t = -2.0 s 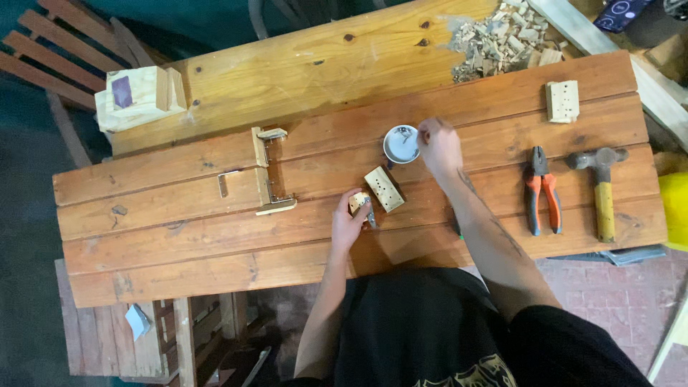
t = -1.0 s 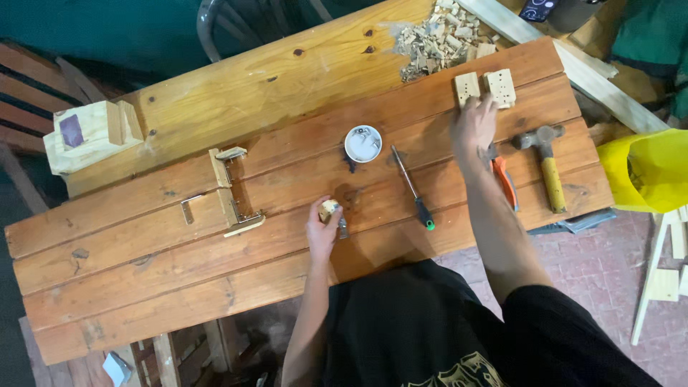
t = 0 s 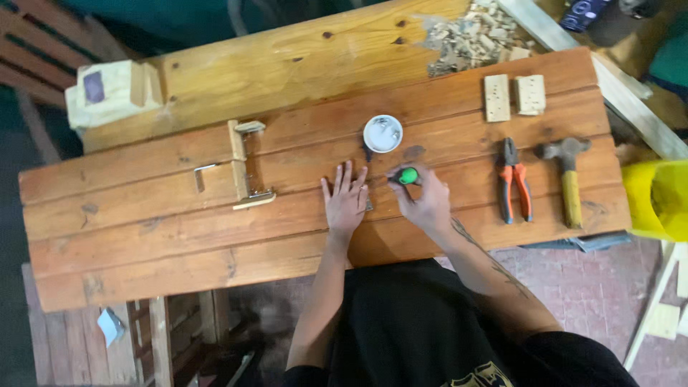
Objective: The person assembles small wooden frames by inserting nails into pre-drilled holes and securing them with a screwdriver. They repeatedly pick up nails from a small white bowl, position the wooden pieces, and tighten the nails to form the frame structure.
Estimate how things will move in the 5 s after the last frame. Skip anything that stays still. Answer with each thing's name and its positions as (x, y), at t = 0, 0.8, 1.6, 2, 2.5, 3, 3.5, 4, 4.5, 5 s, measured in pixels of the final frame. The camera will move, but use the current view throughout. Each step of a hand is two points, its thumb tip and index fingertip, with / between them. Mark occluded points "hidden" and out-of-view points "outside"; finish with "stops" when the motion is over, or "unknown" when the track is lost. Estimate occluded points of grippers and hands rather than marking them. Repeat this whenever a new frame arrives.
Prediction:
metal L-bracket: (369, 204) (368, 204) (366, 206) (367, 205) (368, 205) (366, 201) (368, 200) (361, 190) (359, 190) hidden
screwdriver with black and green handle: (399, 177) hidden hidden hidden hidden (463, 176) (463, 183) (466, 195) (354, 174) (344, 167)
left hand: (364, 187)/(365, 169) (365, 190)/(363, 176) (363, 195)/(361, 187) (361, 194)/(358, 175) (364, 193)/(363, 186) (373, 165)/(368, 161) (360, 177)/(378, 170) (379, 210)/(354, 193) (362, 192)/(357, 191) (361, 194)/(357, 192)
right hand: (392, 180)/(406, 167) (350, 176)/(366, 175) (352, 193)/(339, 179) (359, 197)/(337, 188) (367, 191)/(345, 182) (461, 188)/(472, 184) (448, 204)/(461, 196) (442, 183)/(461, 172) (367, 184)/(374, 175) (359, 183)/(365, 176)

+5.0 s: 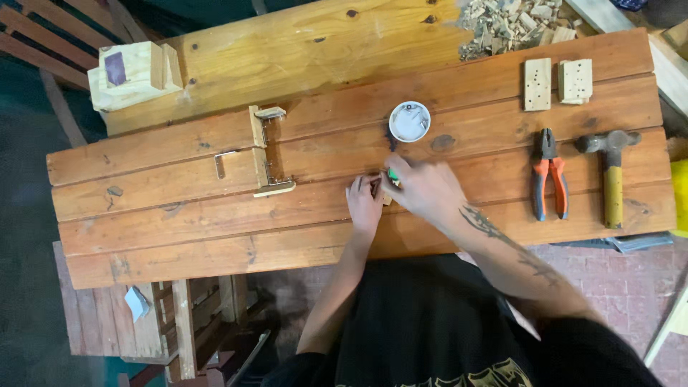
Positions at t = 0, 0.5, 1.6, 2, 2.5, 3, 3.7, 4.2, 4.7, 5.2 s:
short drilled wooden block: (385, 196) hidden hidden hidden (381, 161) stops
metal L-bracket: hidden hidden hidden hidden hidden hidden (385, 177) (386, 177) (357, 183) (224, 167)
screwdriver with black and green handle: (391, 176) hidden hidden hidden hidden hidden (484, 177) stops
left hand: (382, 183)/(378, 182) (378, 186)/(375, 182) (379, 183)/(378, 182) (383, 182)/(378, 178) (381, 177)/(376, 173) (382, 173)/(379, 173) (398, 196)/(387, 199) (400, 200)/(386, 184) (363, 189)/(352, 179) (229, 185)/(225, 186)
right hand: (384, 175)/(391, 168) (374, 185)/(373, 193) (373, 193)/(373, 192) (368, 185)/(369, 171) (383, 179)/(380, 176) (387, 185)/(379, 182) (490, 195)/(503, 192) (410, 173)/(411, 172) (350, 164)/(355, 166) (238, 161)/(238, 160)

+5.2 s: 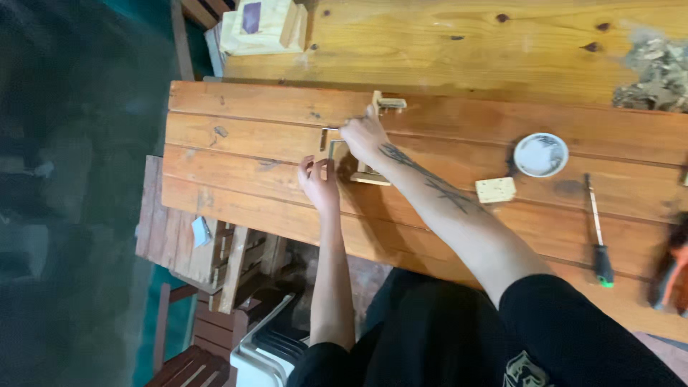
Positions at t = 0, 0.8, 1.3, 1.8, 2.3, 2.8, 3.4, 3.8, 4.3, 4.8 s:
short drilled wooden block: (496, 190) (496, 190) (497, 188) (594, 186) outside outside outside stops
wooden corner piece with metal bracket: (384, 105) (384, 105) (384, 105) (384, 105) (384, 105) (384, 105) (384, 105) (395, 108) (470, 167) (470, 187)
left hand: (332, 162)/(329, 162) (343, 172)/(340, 171) (485, 203)/(484, 178) (481, 216)/(479, 193) (487, 215)/(482, 195) (485, 213)/(481, 195) (393, 127)/(368, 106) (392, 124)/(382, 108) (474, 184)/(460, 143) (466, 202)/(450, 188)
right hand: (347, 141)/(347, 141) (411, 166)/(419, 164) (481, 218)/(507, 201) (564, 207)/(601, 192) outside outside (433, 130)/(437, 107) (424, 119)/(414, 105) (483, 163)/(492, 149) (492, 201)/(505, 184)

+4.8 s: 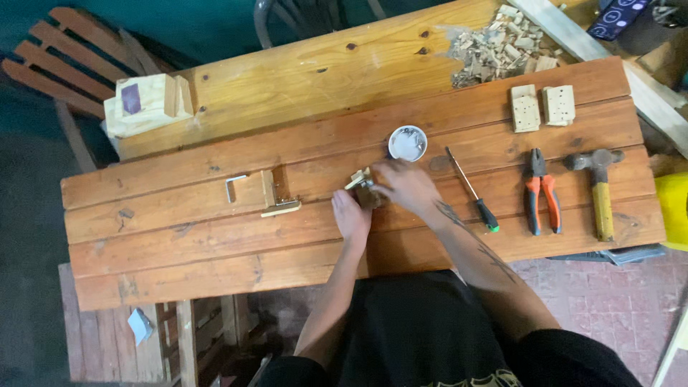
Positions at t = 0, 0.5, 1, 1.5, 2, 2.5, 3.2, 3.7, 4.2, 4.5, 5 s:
screwdriver with black and green handle: (474, 193) (481, 191) (415, 191) (407, 185) (399, 188) (398, 186) hidden hidden hidden hidden (445, 203)
left hand: (369, 200)/(352, 192) (386, 196)/(383, 192) (391, 197)/(387, 192) (388, 196)/(388, 192) (390, 196)/(386, 193) (391, 196)/(386, 192) (385, 198)/(381, 201) (383, 199)/(378, 202) (386, 197)/(381, 198) (385, 198)/(383, 195) (391, 197)/(388, 192)
right hand: (377, 191)/(382, 174) (483, 213)/(498, 208) (408, 191)/(418, 181) (403, 185)/(411, 178) (394, 187)/(402, 179) (389, 184)/(404, 182) (381, 208)/(378, 190) (386, 209)/(374, 198) (391, 207)/(379, 194) (392, 213)/(380, 203) (451, 218)/(459, 211)

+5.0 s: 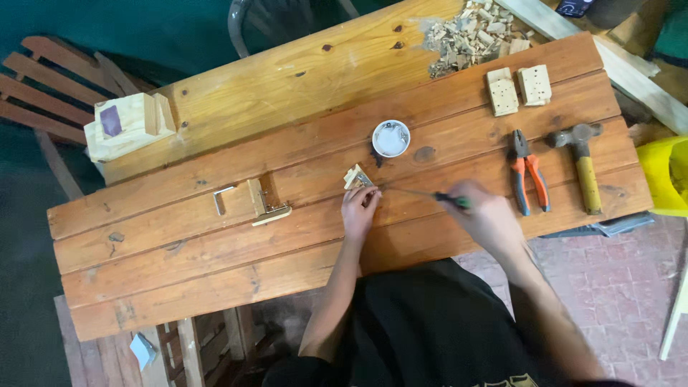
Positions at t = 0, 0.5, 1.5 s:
screwdriver with black and green handle: (433, 195) (457, 184) (444, 166)
right hand: (441, 208)/(449, 201) (459, 202)/(465, 207) (423, 188)/(441, 173)

